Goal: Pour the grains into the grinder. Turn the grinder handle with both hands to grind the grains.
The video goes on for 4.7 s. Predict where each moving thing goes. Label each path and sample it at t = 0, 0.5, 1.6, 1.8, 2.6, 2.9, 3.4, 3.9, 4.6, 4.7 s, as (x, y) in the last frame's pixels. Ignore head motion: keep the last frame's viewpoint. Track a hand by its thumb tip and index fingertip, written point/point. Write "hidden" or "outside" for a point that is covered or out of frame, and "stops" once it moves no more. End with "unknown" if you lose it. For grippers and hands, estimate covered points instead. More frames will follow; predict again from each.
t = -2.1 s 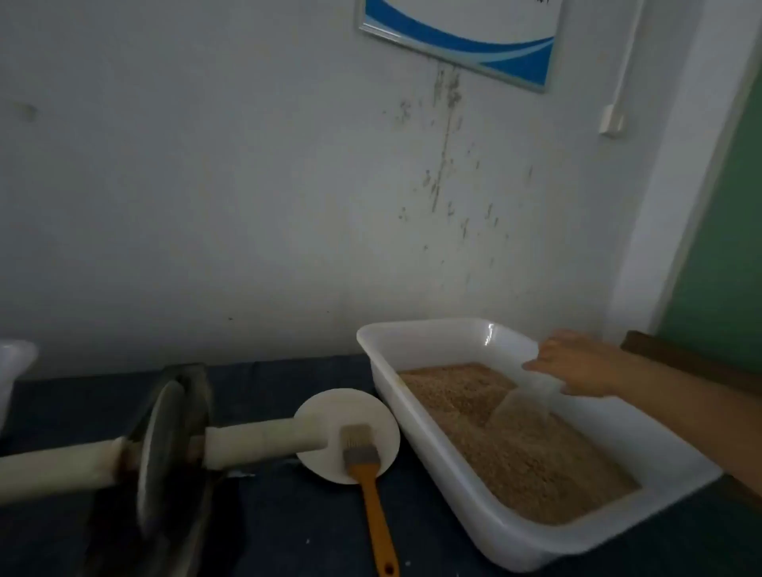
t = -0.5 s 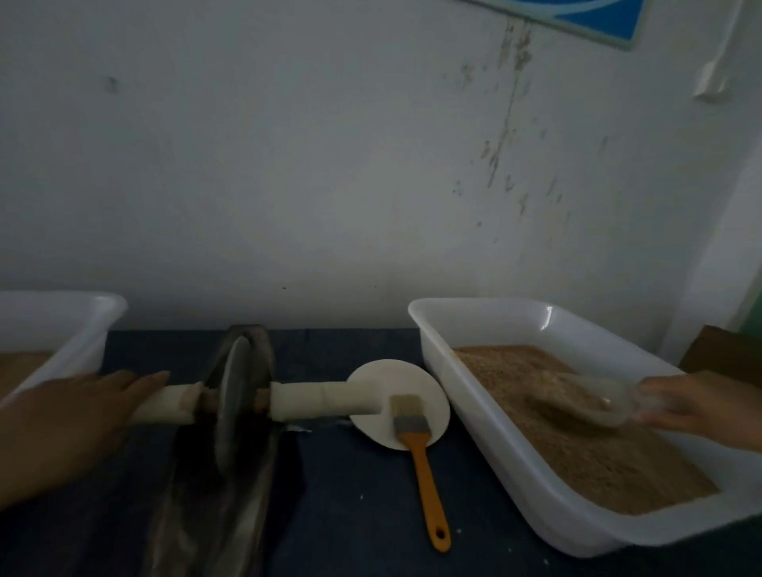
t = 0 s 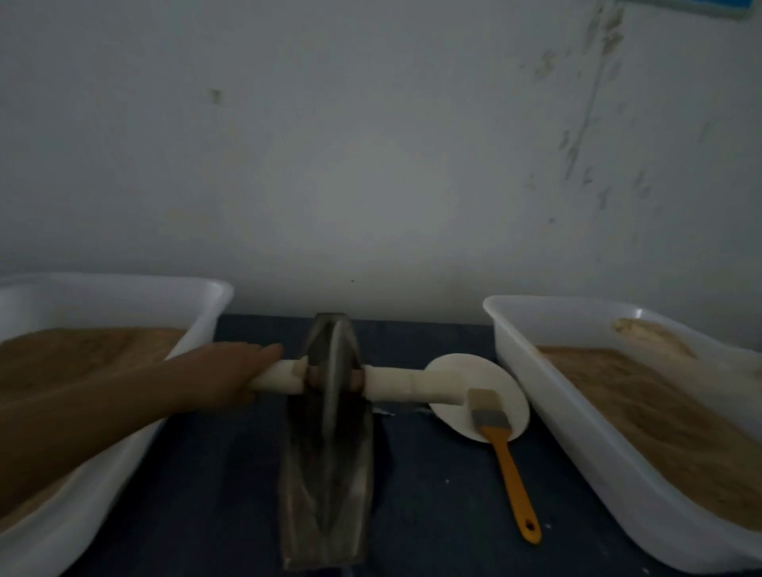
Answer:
translucent plastic scoop: hidden hidden (399, 405) (416, 380) (559, 393) (625, 399) stops
metal grinding wheel with wrapped handles: hidden hidden (337, 367) (337, 368) (335, 369) (336, 370) (327, 411) (333, 400) (336, 399) (332, 409)

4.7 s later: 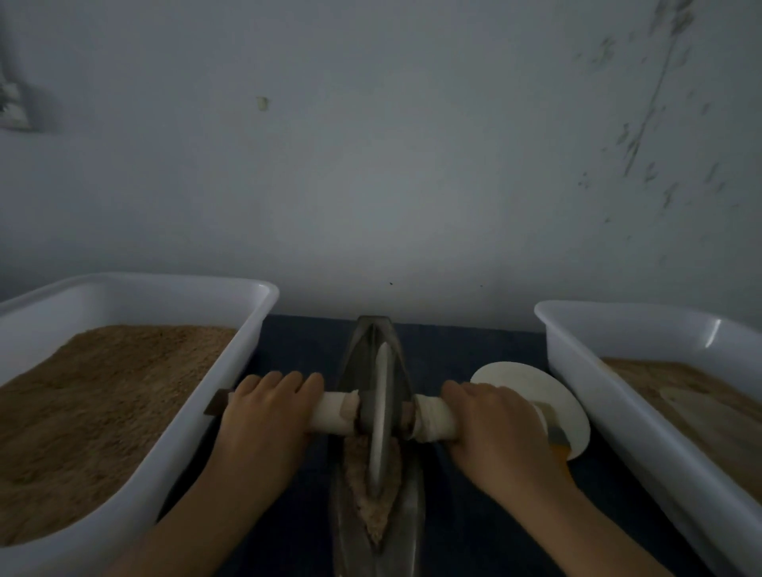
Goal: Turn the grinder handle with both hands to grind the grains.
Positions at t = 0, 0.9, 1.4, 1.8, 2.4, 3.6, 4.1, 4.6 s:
metal grinding wheel with wrapped handles: (381, 415) (381, 380) (378, 425) (380, 376) (382, 411) (382, 411) (383, 388) (382, 387)
left hand: (300, 472)/(316, 419) (318, 407)/(323, 376) (307, 477)/(317, 423) (322, 405)/(324, 374) (309, 459)/(321, 409) (305, 464)/(319, 411) (314, 424)/(321, 390) (312, 424)/(321, 384)
right hand: (435, 419)/(446, 415) (431, 388)/(439, 382) (444, 424)/(455, 424) (432, 381)/(438, 376) (437, 415)/(450, 415) (437, 413)/(448, 413) (430, 392)/(441, 386) (431, 394)/(440, 388)

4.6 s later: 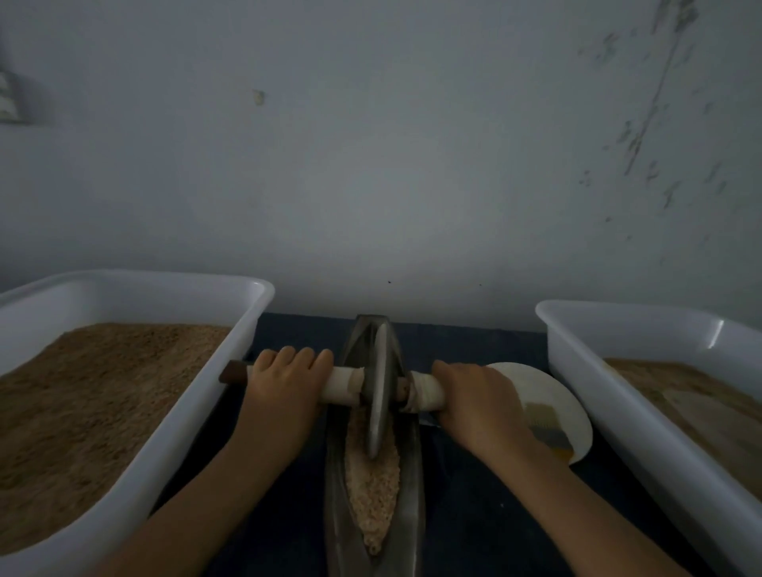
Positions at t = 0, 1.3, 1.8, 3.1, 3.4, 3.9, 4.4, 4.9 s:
metal grinding wheel with wrapped handles: (380, 389) (380, 409) (376, 392) (378, 372) (374, 380) (379, 423) (380, 369) (379, 422)
left hand: (308, 426)/(317, 386) (311, 454)/(320, 403) (314, 417)/(316, 385) (331, 368)/(326, 349) (328, 379)/(324, 356) (300, 473)/(311, 424) (332, 370)/(328, 351) (320, 424)/(327, 398)
right hand: (430, 396)/(439, 390) (438, 414)/(448, 414) (431, 398)/(441, 392) (429, 378)/(436, 372) (429, 381)/(435, 376) (441, 424)/(454, 423) (432, 375)/(439, 371) (449, 426)/(447, 408)

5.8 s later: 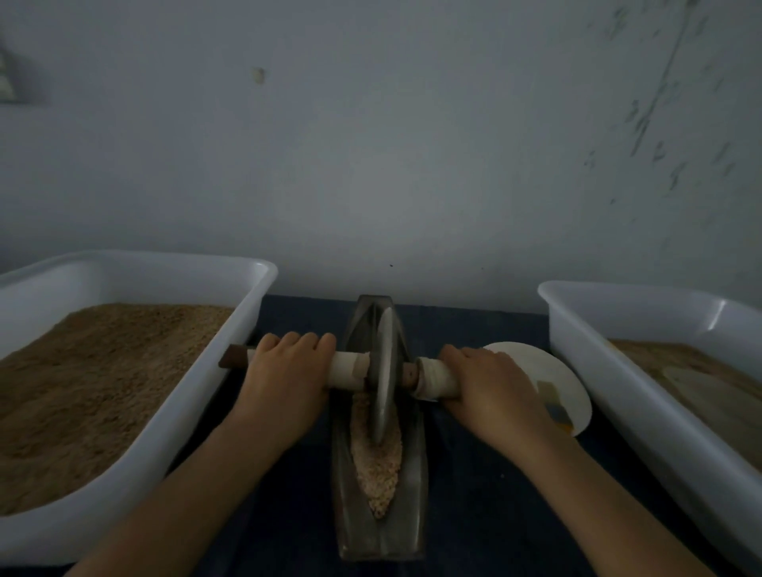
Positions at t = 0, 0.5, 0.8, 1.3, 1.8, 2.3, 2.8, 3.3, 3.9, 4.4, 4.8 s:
metal grinding wheel with wrapped handles: (386, 374) (381, 386) (386, 356) (384, 386) (382, 387) (386, 365) (384, 377) (386, 372) (385, 376) (384, 360) (383, 359)
left hand: (342, 372)/(344, 340) (337, 385)/(335, 365) (342, 355)/(343, 330) (329, 389)/(336, 359) (336, 413)/(345, 358) (322, 376)/(348, 315) (330, 400)/(335, 369) (337, 353)/(337, 344) (339, 352)/(337, 369) (341, 339)/(335, 351) (343, 336)/(334, 356)
right hand: (433, 384)/(439, 371) (443, 392)/(441, 378) (430, 363)/(438, 353) (443, 397)/(443, 390) (421, 407)/(410, 343) (435, 379)/(419, 340) (436, 389)/(423, 362) (426, 367)/(418, 332) (438, 380)/(423, 360) (430, 352)/(420, 346) (432, 345)/(426, 355)

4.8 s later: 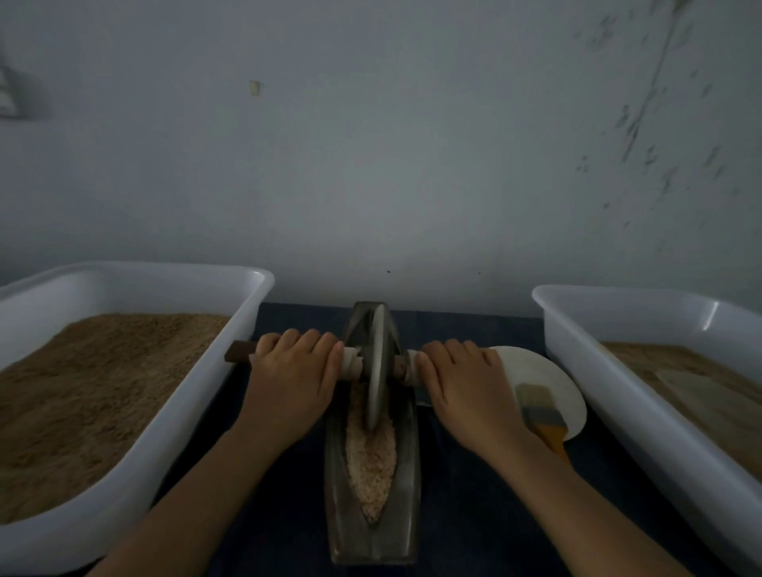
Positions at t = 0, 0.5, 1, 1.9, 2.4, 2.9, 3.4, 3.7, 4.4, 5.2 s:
metal grinding wheel with wrapped handles: (377, 365) (378, 390) (378, 360) (377, 352) (377, 399) (375, 358) (376, 397) (378, 390) (380, 390) (371, 355)
left hand: (337, 343)/(329, 363) (330, 366)/(323, 384) (339, 341)/(331, 360) (343, 332)/(332, 349) (331, 374)/(325, 391) (338, 345)/(332, 353) (329, 377)/(329, 393) (330, 372)/(325, 388) (342, 361)/(346, 358) (334, 344)/(337, 339)
right hand: (425, 350)/(420, 361) (434, 375)/(421, 380) (424, 350)/(420, 354) (423, 340)/(420, 343) (438, 389)/(423, 388) (422, 348)/(418, 345) (437, 389)/(425, 385) (437, 379)/(420, 374) (428, 375)/(434, 394) (420, 348)/(416, 339)

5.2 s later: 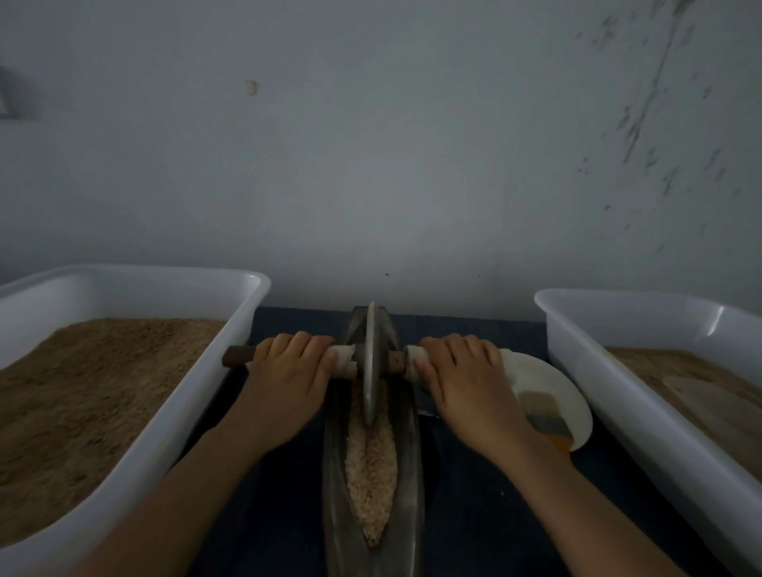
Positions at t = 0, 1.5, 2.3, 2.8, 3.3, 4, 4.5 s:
metal grinding wheel with wrapped handles: (370, 363) (375, 413) (378, 386) (380, 390) (378, 378) (377, 372) (378, 392)
left hand: (332, 352)/(335, 345) (330, 384)/(323, 410) (338, 367)/(330, 386) (337, 365)/(329, 388) (342, 357)/(335, 372) (341, 350)/(335, 365) (337, 370)/(329, 390)
right hand: (422, 355)/(417, 345) (447, 404)/(432, 405) (436, 379)/(425, 375) (440, 381)/(425, 381) (435, 371)/(426, 374) (433, 358)/(425, 362) (442, 384)/(431, 389)

